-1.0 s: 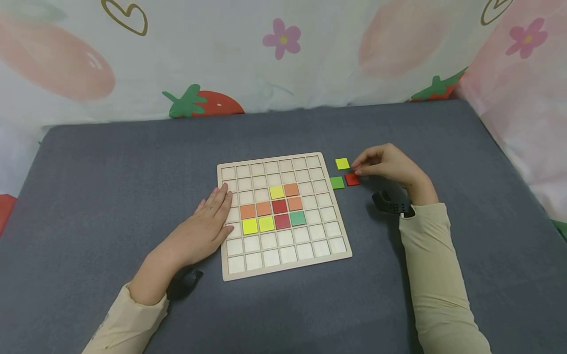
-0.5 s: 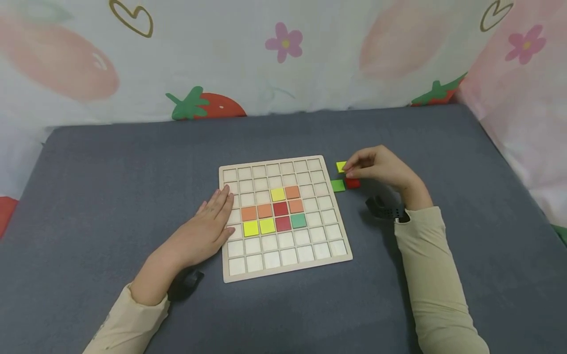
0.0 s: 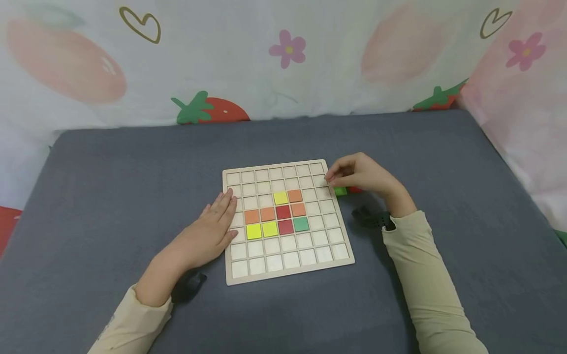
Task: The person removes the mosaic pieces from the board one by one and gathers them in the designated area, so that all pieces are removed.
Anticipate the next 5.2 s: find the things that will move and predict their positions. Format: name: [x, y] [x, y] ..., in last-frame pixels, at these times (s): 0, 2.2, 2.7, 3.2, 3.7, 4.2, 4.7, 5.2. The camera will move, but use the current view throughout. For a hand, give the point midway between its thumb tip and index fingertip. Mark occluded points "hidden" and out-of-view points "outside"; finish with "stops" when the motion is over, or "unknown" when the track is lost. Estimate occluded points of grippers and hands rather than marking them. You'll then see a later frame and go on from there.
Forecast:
yellow square tile: [281, 198] [280, 198] [280, 198] [280, 198] [282, 194] [286, 192] [295, 193] [303, 191]
right hand: [321, 182] [281, 193] [281, 193] [280, 192] [282, 187] [285, 186] [293, 186] [301, 186]

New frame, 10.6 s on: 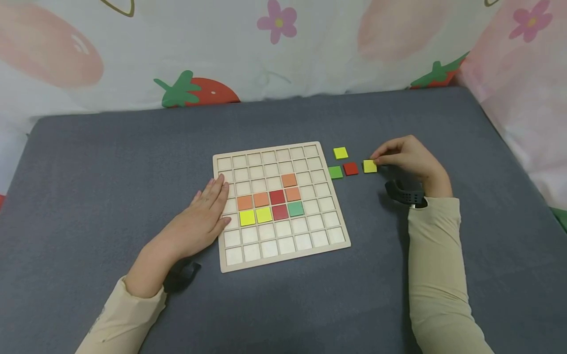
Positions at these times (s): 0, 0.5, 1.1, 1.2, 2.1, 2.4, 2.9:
right hand: [363, 162] [363, 161] [363, 161] [363, 161] [356, 157] [344, 158] [318, 167]

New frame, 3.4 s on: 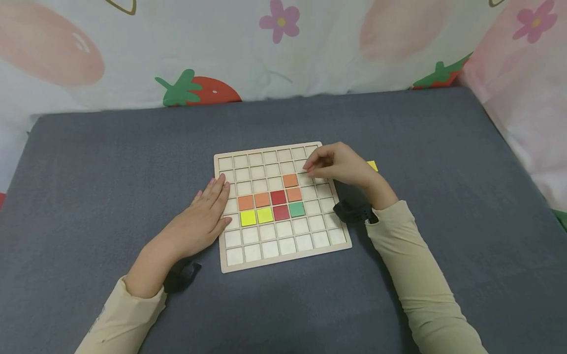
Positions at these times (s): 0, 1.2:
right hand: [303, 173] [291, 178]

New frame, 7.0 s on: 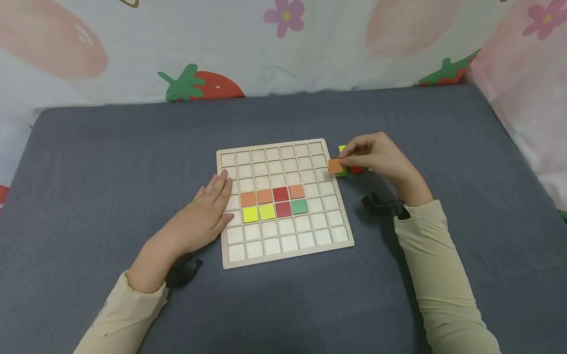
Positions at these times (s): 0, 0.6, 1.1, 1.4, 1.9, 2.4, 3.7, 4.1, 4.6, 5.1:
orange square tile: [336, 166] [342, 165] [349, 163] [352, 162] [356, 161] [360, 160] [372, 158] [376, 156] [381, 156] [386, 157]
right hand: [333, 162] [338, 161] [345, 160] [348, 158] [352, 157] [356, 157] [367, 154] [371, 153] [375, 153] [378, 153]

